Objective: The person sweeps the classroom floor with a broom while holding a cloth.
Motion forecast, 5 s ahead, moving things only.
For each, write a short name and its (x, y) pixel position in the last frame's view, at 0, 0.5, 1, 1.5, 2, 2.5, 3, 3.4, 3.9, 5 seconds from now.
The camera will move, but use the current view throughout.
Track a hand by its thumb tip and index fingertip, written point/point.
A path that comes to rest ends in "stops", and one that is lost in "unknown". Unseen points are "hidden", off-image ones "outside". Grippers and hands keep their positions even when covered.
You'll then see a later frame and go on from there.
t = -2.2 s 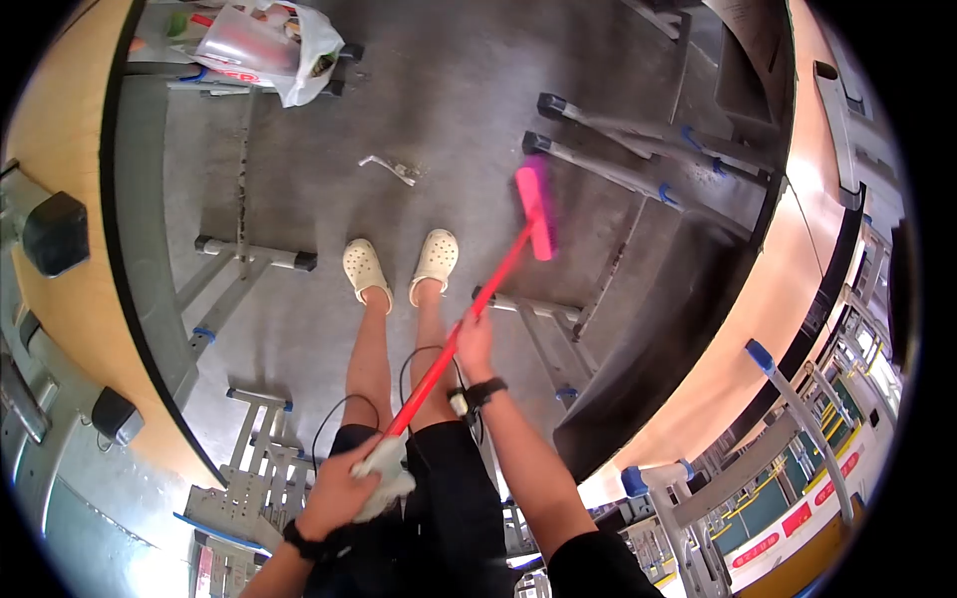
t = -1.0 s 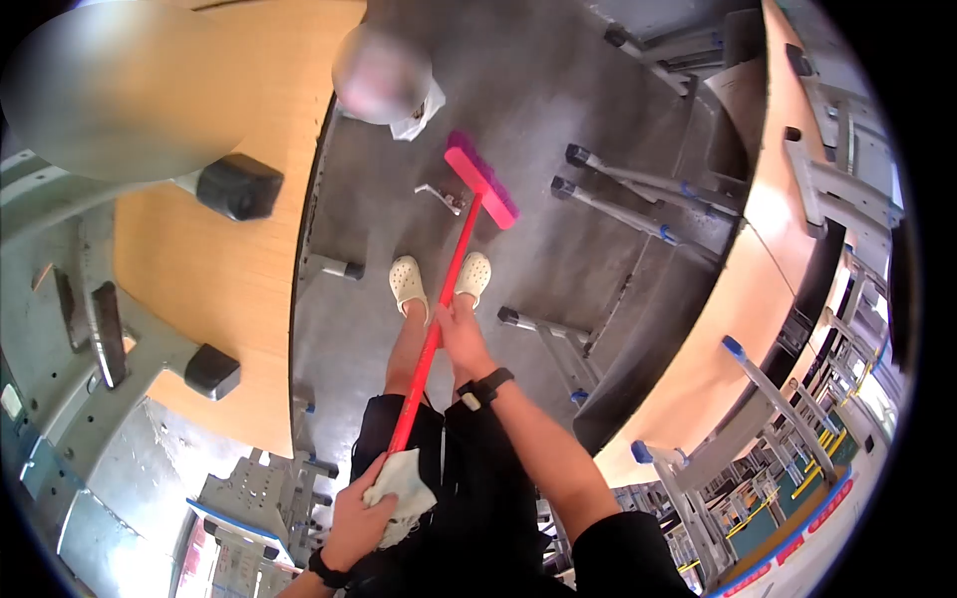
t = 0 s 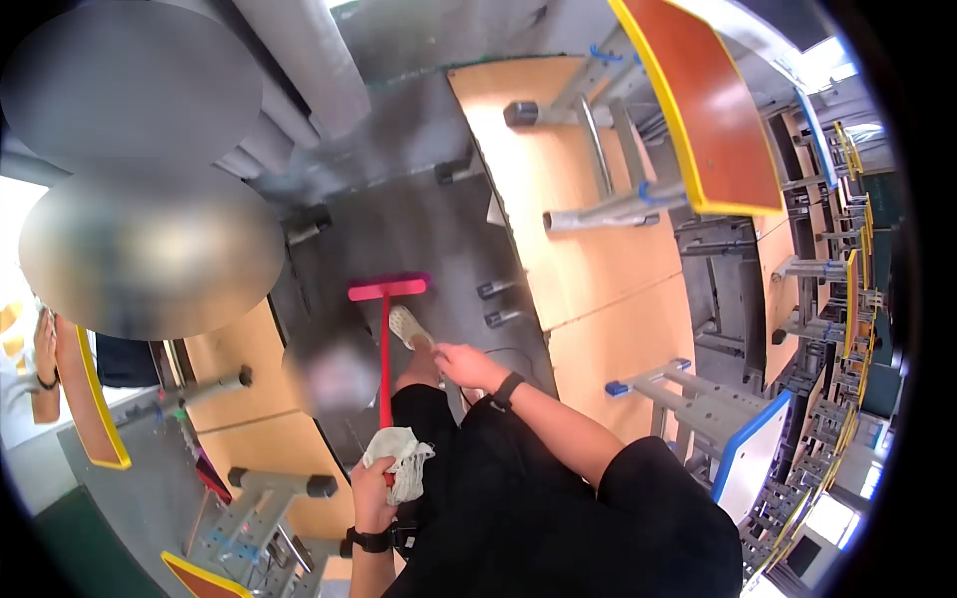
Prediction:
pink broom with red handle: (386, 344) (347, 194) (431, 102) (442, 165) (452, 227) (416, 333) (403, 356) (410, 329) (424, 301) (429, 338)
white cloth: (399, 460) (325, 291) (399, 126) (457, 61) (421, 146) (406, 264) (401, 300) (423, 220) (406, 196) (391, 231)
white paper scraps: (425, 384) (425, 384) (425, 384) (425, 384) (425, 384) (425, 384) (425, 384) (425, 384) (425, 384) (434, 422)
left hand: (391, 458)/(394, 443) (317, 280)/(329, 273) (393, 105)/(394, 119) (456, 52)/(464, 62) (429, 126)/(443, 142) (411, 263)/(435, 264) (412, 292)/(452, 320) (430, 228)/(439, 219) (418, 208)/(429, 202) (404, 245)/(409, 236)
right hand: (437, 361)/(434, 353) (373, 254)/(369, 242) (396, 155)/(391, 151) (429, 170)/(432, 170) (407, 187)/(407, 185) (415, 260)/(418, 265) (420, 293)/(423, 299) (433, 254)/(432, 259) (425, 231)/(424, 231) (419, 275)/(419, 277)

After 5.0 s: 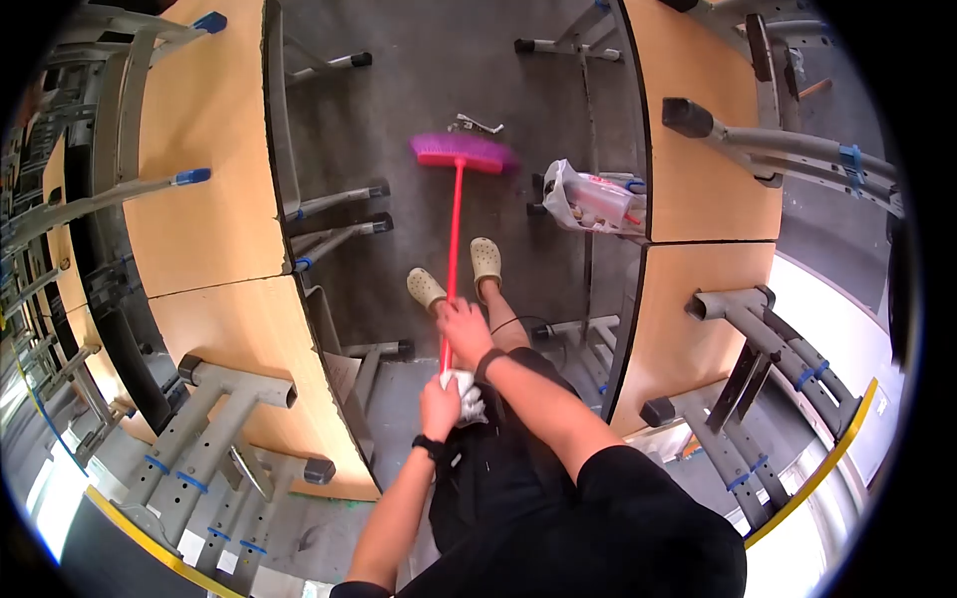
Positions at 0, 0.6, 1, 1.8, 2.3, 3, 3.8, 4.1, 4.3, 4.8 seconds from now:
pink broom with red handle: (455, 239) (470, 214) (467, 120) outside outside outside outside outside outside outside
white cloth: (465, 396) (476, 375) (494, 249) (391, 79) outside hidden outside outside outside outside
white paper scraps: (477, 124) (515, 54) (480, 14) outside hidden hidden outside outside outside hidden
left hand: (454, 379)/(447, 380) (464, 354)/(458, 352) (486, 233)/(477, 245) (376, 52)/(374, 66) outside unknown
right hand: (447, 329)/(447, 324) (456, 305)/(451, 292) (507, 237)/(504, 209) (417, 4)/(420, 6) outside outside outside outside outside outside

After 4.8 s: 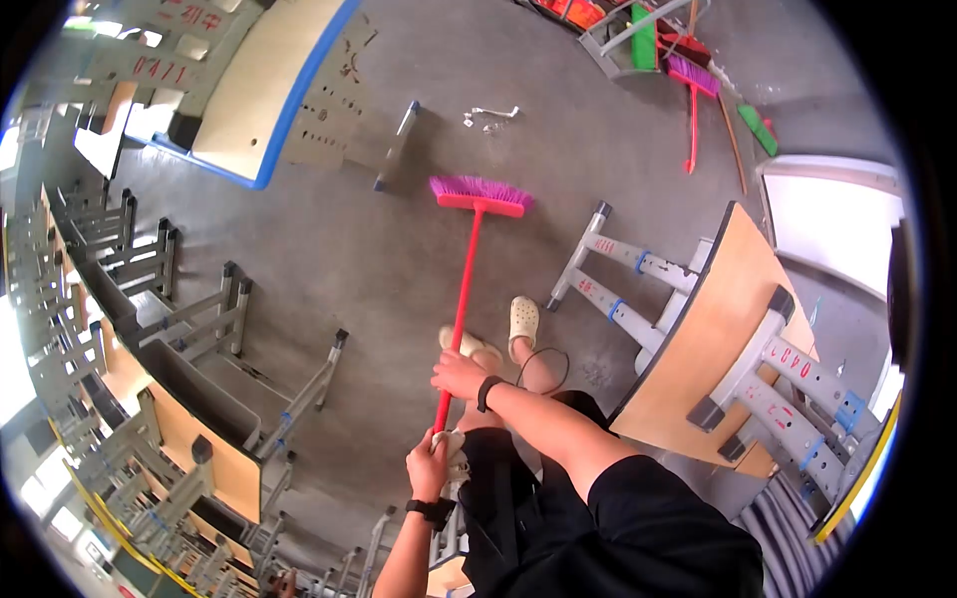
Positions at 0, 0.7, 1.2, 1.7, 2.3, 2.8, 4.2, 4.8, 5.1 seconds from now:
pink broom with red handle: (467, 281) (471, 141) (503, 62) outside outside outside outside outside outside
white cloth: (453, 456) (463, 292) (505, 186) (528, 49) outside outside hidden outside outside
white paper scraps: (492, 114) (476, 28) outside outside outside outside outside stops
left hand: (443, 437)/(435, 428) (449, 269)/(446, 280) (486, 156)/(496, 171) (499, 36)/(518, 45) outside outside unknown
right hand: (441, 387)/(445, 386) (453, 227)/(451, 227) (466, 145)/(464, 149) (474, 54)/(474, 56) outside outside outside unknown

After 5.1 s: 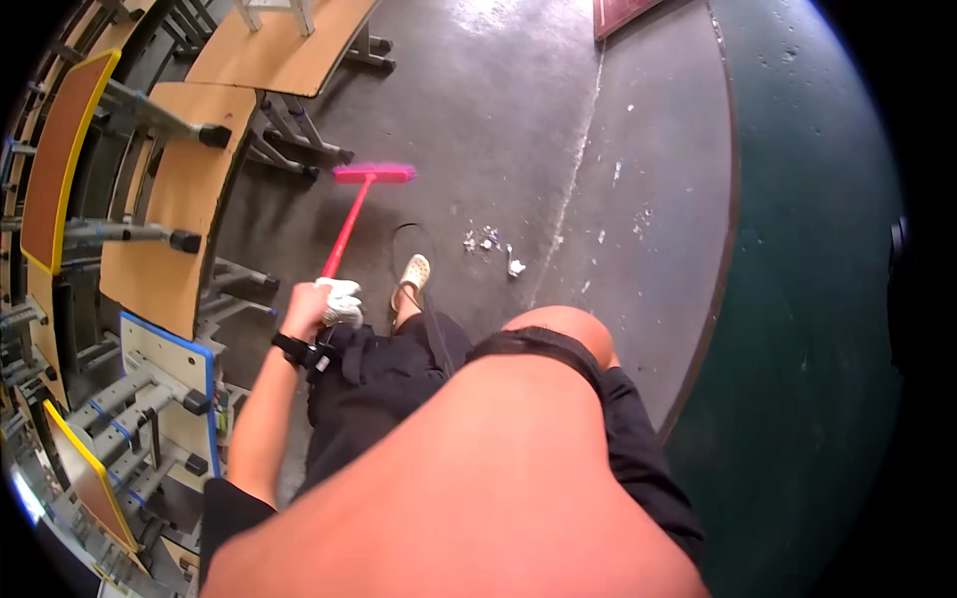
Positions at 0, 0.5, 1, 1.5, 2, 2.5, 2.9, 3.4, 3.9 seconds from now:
pink broom with red handle: (351, 221) (354, 135) (396, 39) outside outside outside outside outside outside
white cloth: (341, 302) (377, 191) (403, 69) outside outside outside outside outside outside
left hand: (334, 287)/(350, 286) (371, 176)/(378, 180) (400, 59)/(410, 64) outside outside outside outside outside outside

